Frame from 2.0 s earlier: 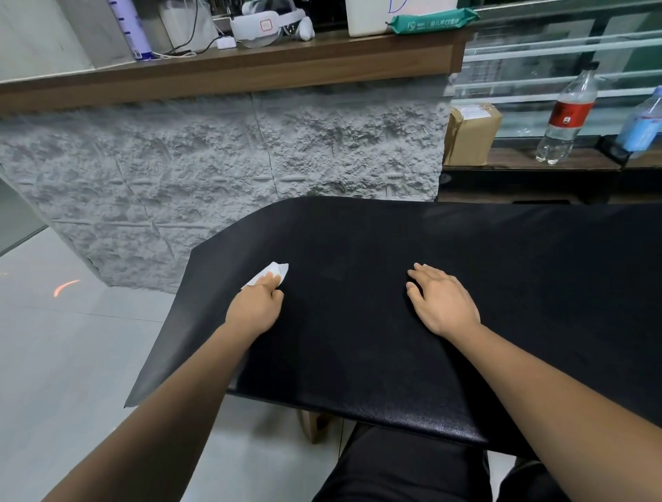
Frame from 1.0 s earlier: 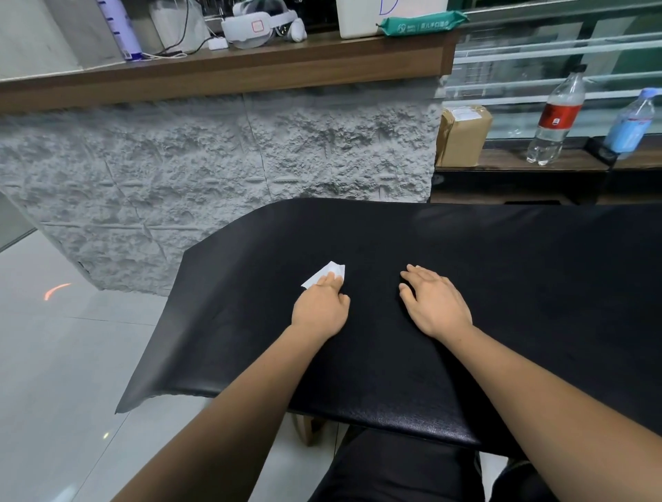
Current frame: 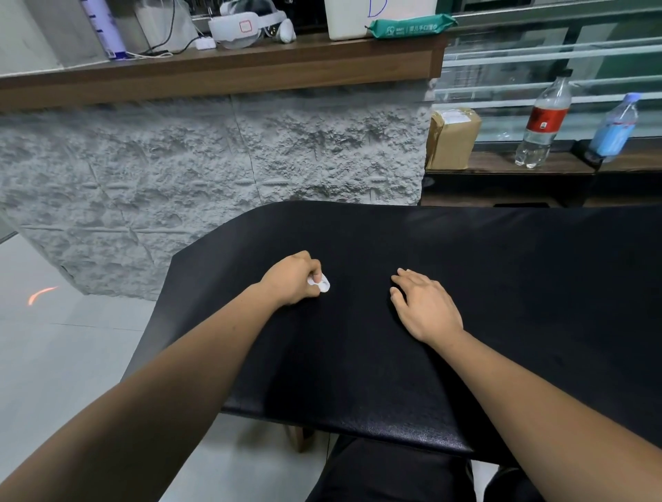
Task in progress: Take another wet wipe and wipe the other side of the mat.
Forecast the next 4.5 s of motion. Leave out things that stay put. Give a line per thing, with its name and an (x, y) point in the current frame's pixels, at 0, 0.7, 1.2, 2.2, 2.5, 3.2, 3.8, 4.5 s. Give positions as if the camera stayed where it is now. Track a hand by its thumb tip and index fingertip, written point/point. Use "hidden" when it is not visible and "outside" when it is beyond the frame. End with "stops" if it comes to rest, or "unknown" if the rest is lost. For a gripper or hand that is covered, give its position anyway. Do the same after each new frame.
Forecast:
white wet wipe: (321, 283) (288, 264) (279, 267) (337, 270) (303, 268) (305, 261) (353, 275) (269, 260)
left hand: (314, 289)/(315, 283) (275, 263)/(279, 265) (266, 268)/(272, 263) (332, 270)/(331, 276) (291, 271)/(301, 276) (293, 266)/(303, 269) (330, 283)/(347, 288) (254, 274)/(268, 272)

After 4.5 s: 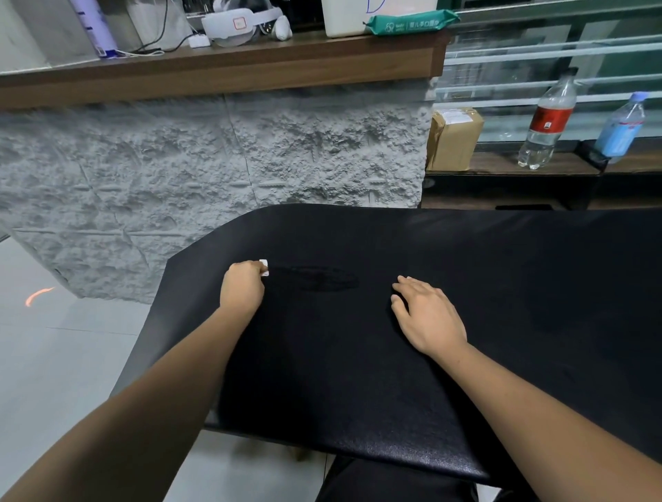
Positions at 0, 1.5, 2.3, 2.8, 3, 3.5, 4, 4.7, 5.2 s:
white wet wipe: (264, 267) (288, 256) (329, 261) (352, 259) (325, 254) (278, 249) (335, 245) (321, 240) (271, 239)
left hand: (248, 281)/(264, 279) (275, 266)/(289, 256) (317, 267)/(330, 262) (339, 269)/(351, 262) (310, 264)/(324, 262) (264, 258)/(279, 250) (322, 254)/(336, 246) (309, 248)/(323, 239) (261, 246)/(271, 243)
right hand: (398, 296)/(397, 285) (399, 296)/(397, 285) (398, 296)/(397, 286) (400, 285)/(402, 291) (394, 272)/(398, 278) (395, 264)/(395, 261) stops

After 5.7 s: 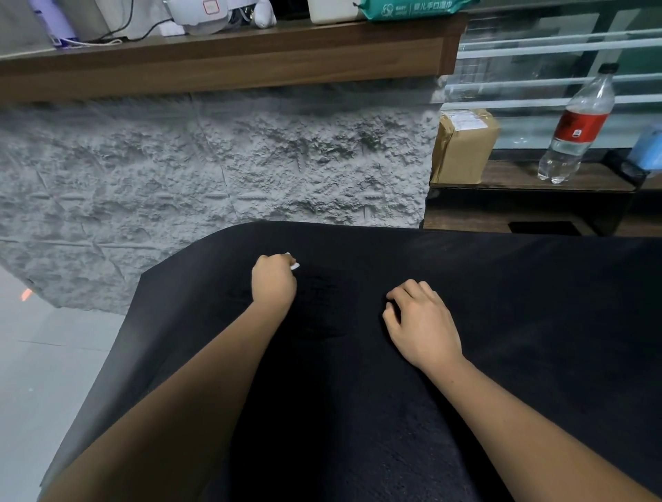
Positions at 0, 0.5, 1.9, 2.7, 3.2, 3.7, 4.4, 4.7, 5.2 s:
white wet wipe: (294, 265) (340, 261) (270, 252) (369, 246) (317, 237) (262, 237) (335, 227) (358, 230) (358, 258)
left hand: (278, 272)/(292, 263) (324, 272)/(340, 260) (254, 262)/(268, 252) (352, 249)/(367, 239) (305, 243)/(316, 237) (247, 244)/(260, 237) (320, 234)/(332, 229) (341, 237)/(354, 231) (343, 261)/(359, 259)

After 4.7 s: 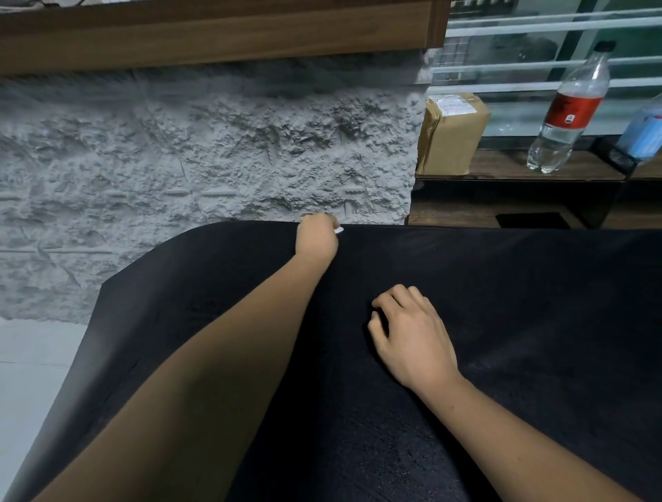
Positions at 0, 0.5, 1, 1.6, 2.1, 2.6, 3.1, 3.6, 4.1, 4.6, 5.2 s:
white wet wipe: (338, 229) (336, 264) (302, 375) (208, 298) (230, 310) (306, 321) (236, 279) (245, 367) (169, 328) (142, 346) outside
left hand: (319, 237)/(334, 229) (322, 266)/(340, 262) (304, 360)/(319, 354) (215, 304)/(223, 300) (246, 311)/(251, 305) (314, 319)/(321, 311) (237, 281)/(246, 276) (258, 357)/(269, 346) (181, 326)/(193, 318) (192, 367)/(198, 336) outside/(257, 485)
right hand: (379, 312)/(380, 311) (380, 312)/(381, 311) (380, 314)/(381, 312) (381, 314)/(380, 312) (381, 314)/(380, 312) (381, 314)/(380, 311) (381, 313)/(380, 311) (382, 316)/(381, 313) (381, 317)/(380, 311) (370, 337)/(373, 316) outside/(350, 444)

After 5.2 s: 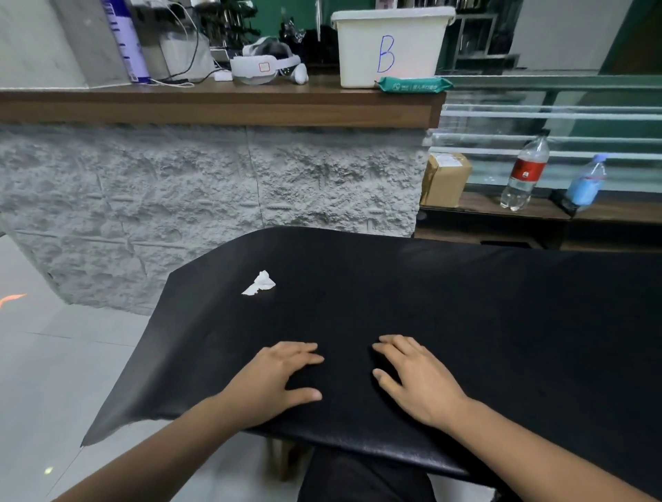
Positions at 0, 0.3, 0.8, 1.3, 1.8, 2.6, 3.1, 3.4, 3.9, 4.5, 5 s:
black leather mat: (427, 331) (427, 331) (427, 331) (419, 327) (415, 316) (421, 318) (432, 321) (443, 321) (477, 327) (485, 328) (486, 327)
left hand: (321, 393)/(323, 353) (330, 461)/(335, 385) (313, 434)/(335, 385) (294, 414)/(335, 370) (298, 406)/(344, 362) (340, 412)/(391, 372) (394, 431)/(443, 393) (422, 442)/(473, 404) (490, 461)/(547, 429) (516, 467)/(568, 436) (522, 468)/(568, 434)
right hand: (378, 367)/(376, 341) (385, 430)/(383, 387) (415, 465)/(396, 396) (494, 447)/(455, 384) (520, 412)/(466, 350) (592, 440)/(525, 365) outside/(585, 403) outside/(619, 418) outside outside outside

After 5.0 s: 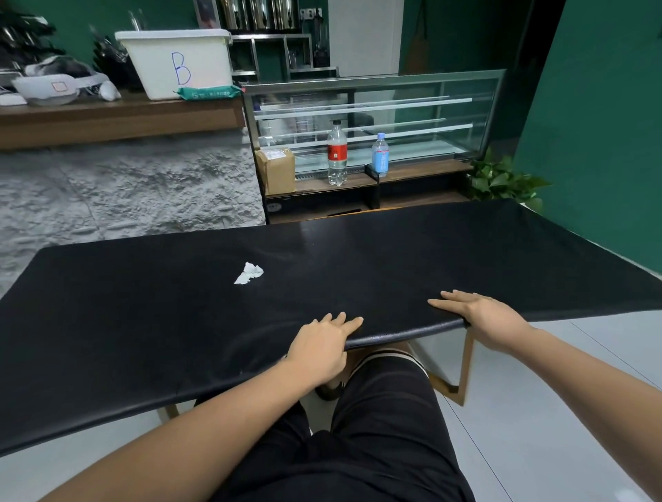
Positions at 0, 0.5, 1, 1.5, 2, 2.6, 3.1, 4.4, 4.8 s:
white wet wipe: (249, 273) (249, 273) (249, 273) (249, 273) (237, 272) (225, 299) (179, 361) (205, 355) (172, 379)
left hand: (337, 347)/(359, 313) (343, 344)/(363, 311) (334, 326)/(323, 300) (221, 323)/(223, 304) (182, 342)/(182, 324) stops
right hand: (477, 316)/(433, 295) (476, 314)/(435, 292) (401, 331)/(391, 281) (285, 288)/(278, 275) (252, 277)/(243, 271) (246, 313)/(235, 317) (202, 383)/(181, 376) (218, 392)/(210, 373) (193, 404)/(176, 394)

